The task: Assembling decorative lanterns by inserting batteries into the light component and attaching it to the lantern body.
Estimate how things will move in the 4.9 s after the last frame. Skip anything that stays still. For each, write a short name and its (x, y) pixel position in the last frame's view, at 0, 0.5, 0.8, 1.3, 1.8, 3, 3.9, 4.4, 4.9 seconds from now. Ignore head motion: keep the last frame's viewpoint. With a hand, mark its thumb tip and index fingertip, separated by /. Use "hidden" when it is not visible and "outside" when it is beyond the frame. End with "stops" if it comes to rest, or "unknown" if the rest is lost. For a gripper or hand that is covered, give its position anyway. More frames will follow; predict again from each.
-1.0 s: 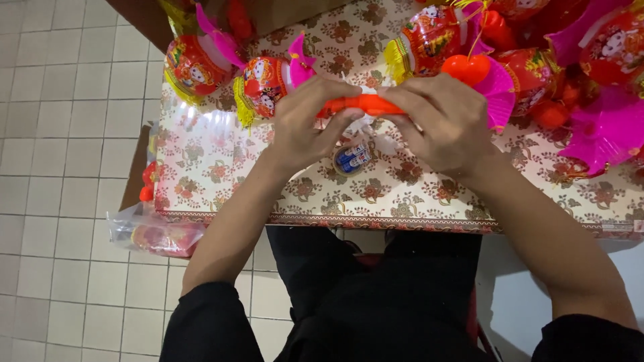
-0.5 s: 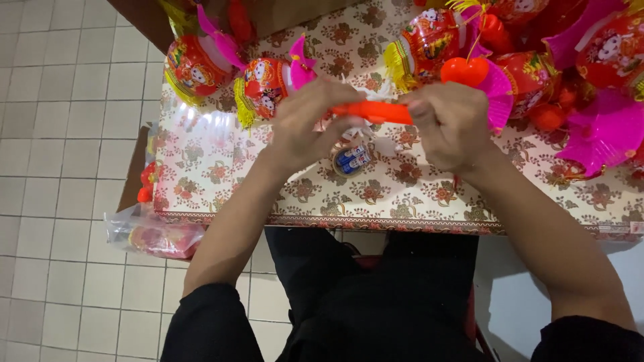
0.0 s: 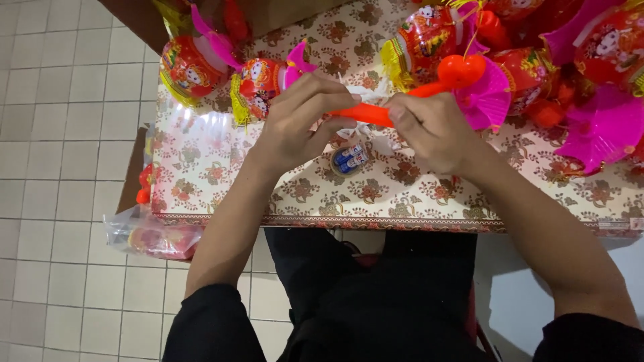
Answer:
red lantern with pink roof and yellow tassel: (266, 88) (266, 88) (266, 88) (266, 88) (295, 76) (306, 63) (323, 53) (315, 57) (328, 64)
orange-red plastic lantern handle: (370, 115) (374, 130) (377, 136) (391, 80) (397, 45) (266, 9) (279, 17) (270, 18) hidden
crumpled white tissue: (364, 99) (364, 99) (364, 99) (364, 99) (364, 99) (370, 73) (357, 79) (368, 63) (336, 99)
left hand: (358, 120)/(357, 103) (371, 137)/(369, 121) (373, 146)/(371, 129) (320, 119)/(284, 39) (312, 94)/(287, 46) (302, 77)/(293, 39) (339, 111)/(315, 51) (309, 85)/(309, 64) (317, 102)/(331, 70)
right hand: (395, 109)/(388, 132) (389, 120)/(360, 125) (393, 117)/(368, 138) (399, 86)/(386, 84) (381, 94)/(376, 77) (378, 71)/(376, 56) (358, 82)/(373, 39) (372, 77)/(370, 65) (338, 109)/(339, 100)

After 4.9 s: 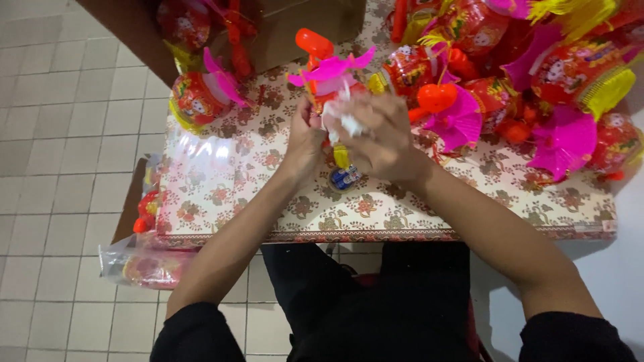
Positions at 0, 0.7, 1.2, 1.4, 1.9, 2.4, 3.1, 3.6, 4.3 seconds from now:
red lantern with pink roof and yellow tassel: (334, 93) (324, 95) (336, 91) (331, 99) (344, 108) (348, 109) (351, 118) (330, 97) (303, 75)
orange-red plastic lantern handle: hidden hidden hidden hidden (309, 46) (314, 47) (316, 60) (291, 43) (257, 25)
crumpled white tissue: (343, 118) (353, 99) (376, 80) (371, 94) (384, 78) (388, 83) (393, 87) (374, 78) (361, 96)
left hand: (321, 126)/(330, 100) (302, 115)/(317, 81) (339, 122)/(332, 103) (352, 135)/(344, 110) (357, 145)/(342, 103) (356, 141)/(352, 122) (359, 153)/(351, 126) (347, 136)/(324, 97) (330, 111)/(309, 82)
right hand: (338, 132)/(338, 125) (361, 112)/(349, 102) (378, 93)/(381, 61) (374, 110)/(364, 63) (391, 111)/(379, 63) (406, 105)/(370, 112) (401, 114)/(380, 74) (377, 116)/(366, 77) (373, 98)/(370, 86)

